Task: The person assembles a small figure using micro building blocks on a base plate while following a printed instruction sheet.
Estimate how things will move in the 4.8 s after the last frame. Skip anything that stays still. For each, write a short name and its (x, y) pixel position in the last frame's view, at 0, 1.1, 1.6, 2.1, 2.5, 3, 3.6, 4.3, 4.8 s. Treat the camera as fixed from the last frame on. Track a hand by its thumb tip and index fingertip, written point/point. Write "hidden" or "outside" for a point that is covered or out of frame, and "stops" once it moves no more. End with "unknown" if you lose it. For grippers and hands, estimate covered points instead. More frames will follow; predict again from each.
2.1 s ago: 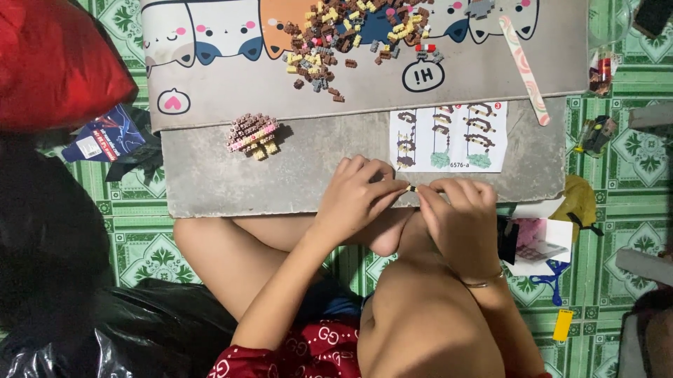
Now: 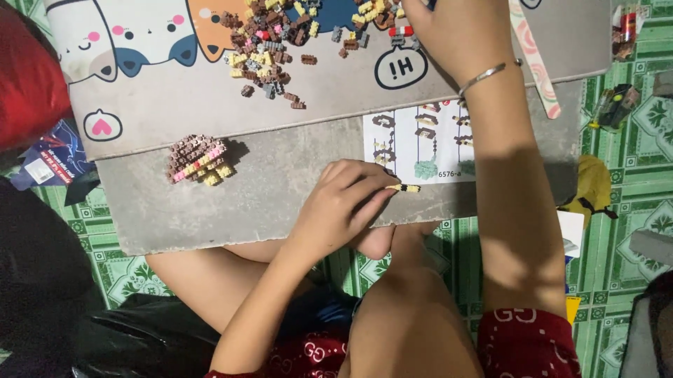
yellow and black striped block strip: (400, 188) (393, 184) (392, 187) (415, 178) (415, 175) (410, 178) stops
small brown micro block: hidden hidden (433, 167) hidden hidden hidden hidden (431, 186) (431, 187)
left hand: (389, 196)/(393, 184) (387, 196)/(396, 178) (390, 193)/(395, 182) (415, 185)/(419, 176) (407, 185)/(418, 177) stops
right hand: outside (428, 27)/(438, 27) (445, 179)/(435, 164) (450, 206)/(442, 191) (447, 217)/(441, 207) (434, 212)/(436, 202) (440, 213)/(442, 199) (431, 190)/(441, 180) (430, 189)/(439, 180)

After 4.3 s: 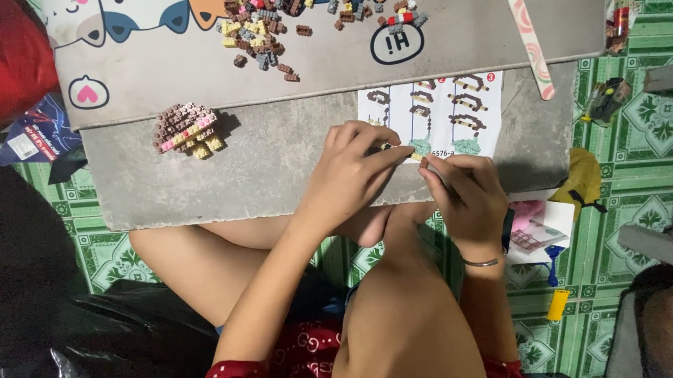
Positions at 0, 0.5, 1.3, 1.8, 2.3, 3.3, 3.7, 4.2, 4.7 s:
left hand: (399, 160)/(409, 153) (399, 159)/(408, 154) (398, 161)/(407, 154) (399, 160)/(410, 155) (398, 161)/(410, 156) (400, 163)/(408, 155) (411, 168)/(410, 158) (412, 176)/(410, 159) (403, 174)/(415, 156)
right hand: (424, 166)/(434, 156) (423, 166)/(431, 156) (422, 168)/(430, 159) (426, 168)/(433, 158) (425, 167)/(432, 157) (422, 172)/(425, 162) (430, 177)/(439, 162) (403, 13)/(404, 1) outside

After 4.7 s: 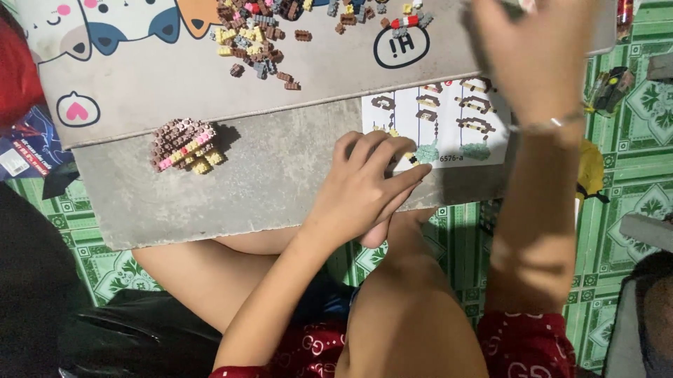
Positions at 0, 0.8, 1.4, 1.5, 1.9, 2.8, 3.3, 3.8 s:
yellow and black striped block strip: (408, 156) (425, 141) (424, 141) (424, 141) (423, 142) (416, 164) (409, 154) (411, 158)
small brown micro block: (423, 175) (422, 170) (422, 170) (421, 170) (421, 171) (438, 180) hidden hidden
left hand: (411, 183)/(422, 164) (416, 177)/(416, 163) (416, 175)/(415, 166) (416, 176)/(415, 167) (416, 175)/(415, 166) (391, 172)/(399, 153) (255, 103)/(255, 88) (296, 91)/(299, 78)
right hand: outside (449, 166)/(444, 163) (431, 173)/(432, 166) (429, 172)/(433, 161) (434, 179)/(430, 170) (432, 181)/(438, 169) (436, 161)/(435, 143) (414, 164)/(412, 152)

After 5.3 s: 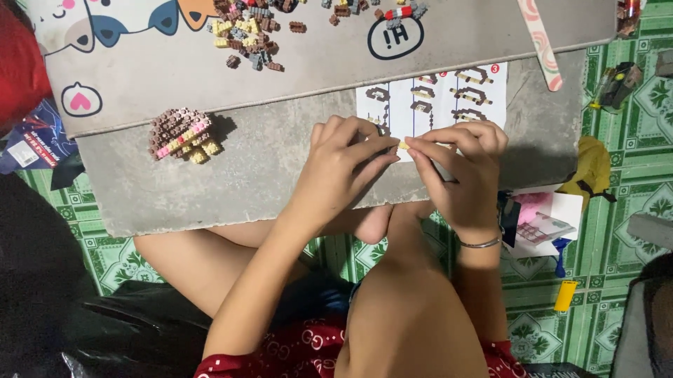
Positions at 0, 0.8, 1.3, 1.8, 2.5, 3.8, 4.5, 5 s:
yellow and black striped block strip: (421, 147) (420, 149) (419, 149) (424, 150) (427, 149) (425, 149) (425, 155) (427, 161)
left hand: (396, 159)/(395, 145) (397, 159)/(395, 146) (398, 160)/(394, 147) (388, 166)/(394, 142) (393, 156)/(396, 149) (387, 154)/(377, 148) (386, 166)/(391, 162) (393, 142)/(397, 146)

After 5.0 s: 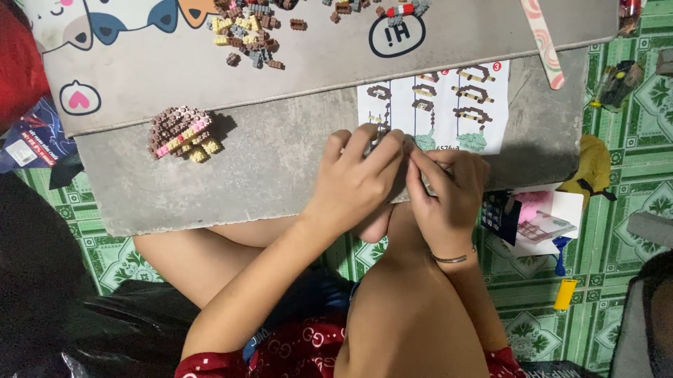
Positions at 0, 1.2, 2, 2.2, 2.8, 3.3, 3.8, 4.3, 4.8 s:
yellow and black striped block strip: (429, 159) (418, 163) (417, 164) (417, 163) (425, 171) (423, 222) (384, 328) stops
pink swirl-patterned nail file: (544, 35) (544, 35) (544, 35) (544, 35) (544, 35) (544, 35) (554, 37) (570, 326) (477, 301)
small brown micro block: hidden hidden hidden hidden hidden (429, 262) (350, 354) (330, 349) (342, 352)
small brown micro block: hidden (400, 143) (399, 144) (399, 143) (408, 163) (418, 183) (419, 300) (426, 319) (424, 308)
left hand: (395, 140)/(399, 144) (395, 148)/(392, 148) (397, 148)/(393, 149) (396, 150)/(393, 150) (409, 160)/(403, 146) (412, 193)/(413, 178) (403, 300)/(416, 287) (408, 314)/(419, 300) (417, 314)/(426, 304)
right hand: (414, 156)/(411, 149) (410, 155)/(406, 144) (411, 155)/(405, 144) (410, 155)/(405, 145) (415, 159)/(411, 148) (484, 141)/(473, 138) (580, 80)/(586, 83) (635, 285)/(629, 291) (560, 264)/(566, 260)

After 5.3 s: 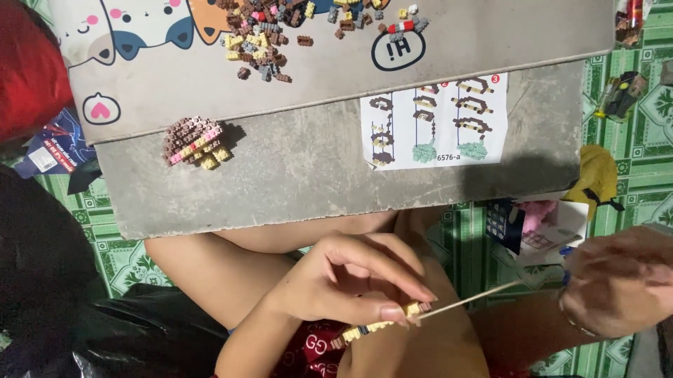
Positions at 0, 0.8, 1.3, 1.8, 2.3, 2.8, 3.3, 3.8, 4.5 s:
yellow and black striped block strip: (379, 324) (380, 320) (388, 318) (392, 318) (400, 301) (408, 312) (403, 320) (398, 312) (407, 319)
pink swirl-patterned nail file: (500, 290) (515, 299) (546, 286) (582, 271) (581, 306) (559, 357) (506, 344) (483, 328) (513, 352)
small brown micro block: (425, 307) (425, 306) (429, 307) (441, 330) (444, 324) (453, 320) hidden hidden (458, 322)
left hand: (395, 316)/(417, 291) (399, 310)/(418, 290) (402, 308)/(424, 292) (408, 356)/(436, 311) (417, 330)/(433, 308) (419, 328)/(442, 305) (429, 343)/(448, 317) (432, 333)/(446, 306) (437, 340)/(452, 310)
right hand: (599, 253)/(626, 255) (633, 289)/(645, 277) (672, 242)/(671, 226) (620, 315)/(643, 289) (653, 363)/(671, 345) (614, 360)/(649, 343) (561, 350)/(517, 341) (523, 338)/(494, 325) (585, 366)/(588, 359)

